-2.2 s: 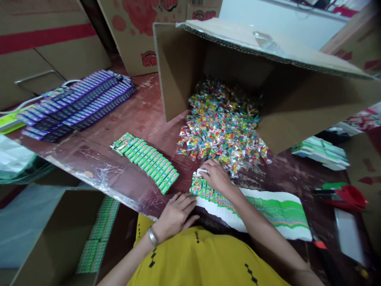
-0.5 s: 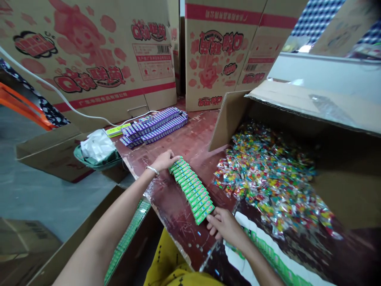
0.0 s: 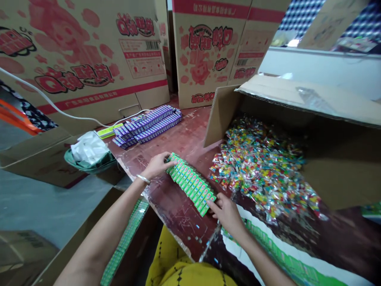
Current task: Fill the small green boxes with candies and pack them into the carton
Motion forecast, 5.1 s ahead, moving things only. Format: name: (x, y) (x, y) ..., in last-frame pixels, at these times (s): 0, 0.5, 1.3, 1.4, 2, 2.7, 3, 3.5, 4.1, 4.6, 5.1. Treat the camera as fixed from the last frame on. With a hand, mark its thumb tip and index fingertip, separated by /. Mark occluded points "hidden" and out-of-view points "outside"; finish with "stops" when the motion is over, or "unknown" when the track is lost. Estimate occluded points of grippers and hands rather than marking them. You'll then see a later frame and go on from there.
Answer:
row of filled green candy boxes: (192, 184) (185, 181) (186, 182) (188, 183) (193, 189) (195, 192) (191, 193) (188, 189) (178, 175) (163, 153) (161, 152)
left hand: (177, 163)/(173, 159) (166, 169)/(164, 161) (176, 166)/(165, 161) (177, 163)/(164, 163) (184, 162)/(162, 160) (182, 162)/(164, 160) (172, 167)/(170, 165) (173, 165)/(167, 162) (163, 163)/(160, 153) (154, 139)/(153, 137) (151, 142)/(153, 138)
right hand: (207, 201)/(212, 204) (209, 202)/(210, 183) (207, 205)/(201, 187) (207, 205)/(201, 187) (205, 206)/(201, 187) (204, 206)/(202, 187) (205, 208)/(203, 187) (203, 207)/(205, 188) (195, 186)/(199, 174) (176, 159)/(177, 156) (183, 159)/(185, 157)

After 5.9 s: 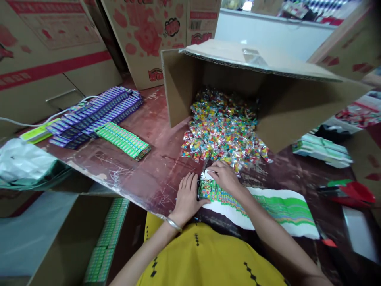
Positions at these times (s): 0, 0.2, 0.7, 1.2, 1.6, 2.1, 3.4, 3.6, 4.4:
small green candy box: (205, 188) (205, 188) (208, 187) (201, 189) (197, 185) (200, 186) (193, 193) (189, 188) (183, 175)
left hand: (210, 200)/(199, 175) (209, 200)/(198, 175) (203, 188)/(200, 186) (201, 187)/(207, 181) (198, 184)/(202, 180) (199, 184)/(195, 171) (193, 186)/(193, 179) (188, 182)/(184, 180) (182, 183)/(182, 175)
right hand: (209, 171)/(207, 171) (208, 177)/(206, 174) (214, 172)/(212, 176) (209, 186)/(201, 174) (208, 179)/(208, 173) (202, 181)/(200, 171) (198, 178)/(198, 184) (202, 167)/(200, 165) (201, 152)/(200, 154)

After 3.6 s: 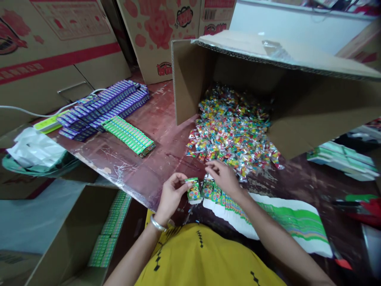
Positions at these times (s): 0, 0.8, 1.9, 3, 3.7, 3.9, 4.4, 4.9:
small green candy box: (193, 191) (187, 177) (192, 178) (194, 187) (159, 158) (151, 148) hidden hidden
left hand: (192, 184)/(188, 182) (185, 185)/(186, 177) (195, 186)/(188, 165) (193, 186)/(193, 171) (161, 162)/(161, 155) (152, 152)/(154, 147) (204, 194)/(197, 171) (208, 187)/(203, 185)
right hand: (207, 169)/(205, 167) (208, 154)/(206, 156) (199, 175)/(196, 165) (197, 173)/(198, 177) (202, 176)/(199, 170) (203, 184)/(200, 182) (221, 173)/(217, 174) (221, 171)/(219, 174)

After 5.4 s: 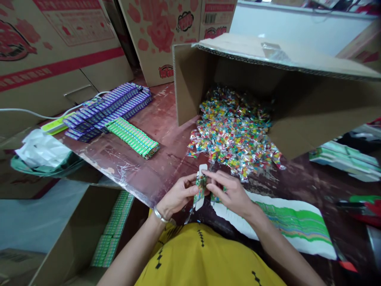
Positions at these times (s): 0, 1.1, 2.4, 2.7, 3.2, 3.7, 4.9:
small green candy box: (201, 188) (198, 189) (192, 188) (183, 184) (181, 174) (186, 178) (191, 177)
wrapped candy: hidden hidden hidden (193, 154) (197, 167) hidden hidden
left hand: (201, 190)/(207, 177) (200, 187)/(198, 177) (192, 182)/(187, 176) (175, 176)/(170, 171) (176, 178)/(175, 173) (182, 183)/(178, 178) (194, 183)/(187, 164)
right hand: (210, 186)/(204, 172) (202, 181)/(201, 177) (200, 167)/(195, 165) (195, 159)/(192, 155) (201, 163)/(197, 166) (199, 165)/(196, 166) (203, 168)/(199, 164)

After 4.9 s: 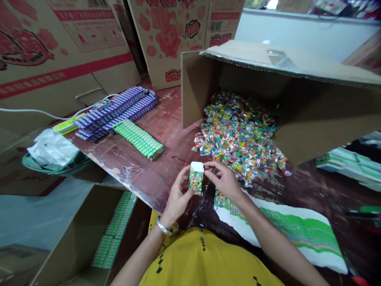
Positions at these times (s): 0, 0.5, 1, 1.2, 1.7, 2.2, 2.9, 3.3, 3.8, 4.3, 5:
small green candy box: (196, 179) (201, 187) (200, 187) (201, 187) (197, 182) (165, 160) (162, 154) stops
small green candy box: (221, 195) (221, 195) (221, 195) (221, 195) (221, 195) (221, 195) (221, 195) (221, 195) (221, 195) (224, 200) (224, 204)
left hand: (198, 185)/(191, 166) (203, 191)/(200, 180) (200, 187)/(193, 175) (199, 188)/(195, 171) (197, 182)/(193, 170) (166, 164)/(165, 161) (221, 205)/(212, 183) (219, 202)/(211, 185) (221, 209)/(212, 186) (223, 203)/(216, 193) (222, 193)/(229, 193)
right hand: (208, 171)/(204, 166) (204, 179)/(204, 181) (200, 177)/(204, 176) (201, 174)/(205, 175) (197, 198)/(197, 170) (201, 185)/(202, 164) (228, 178)/(225, 179) (228, 180)/(224, 180) (226, 182)/(222, 180) (233, 186)/(231, 187) (237, 188)/(234, 189)

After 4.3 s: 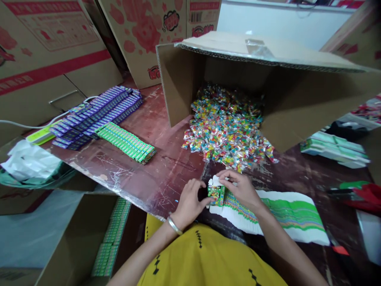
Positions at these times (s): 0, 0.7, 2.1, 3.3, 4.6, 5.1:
small green candy box: (215, 195) (214, 199) (200, 195) (197, 191) (197, 195) (194, 190)
left hand: (214, 198)/(207, 189) (211, 189)/(220, 188) (203, 201)/(209, 189) (198, 186)/(190, 177) (200, 192)/(197, 176) (193, 184)/(186, 180)
right hand: (222, 180)/(221, 182) (225, 182)/(223, 183) (208, 197)/(207, 197) (201, 175)/(202, 173) (200, 178)/(204, 181) (202, 173)/(198, 168)

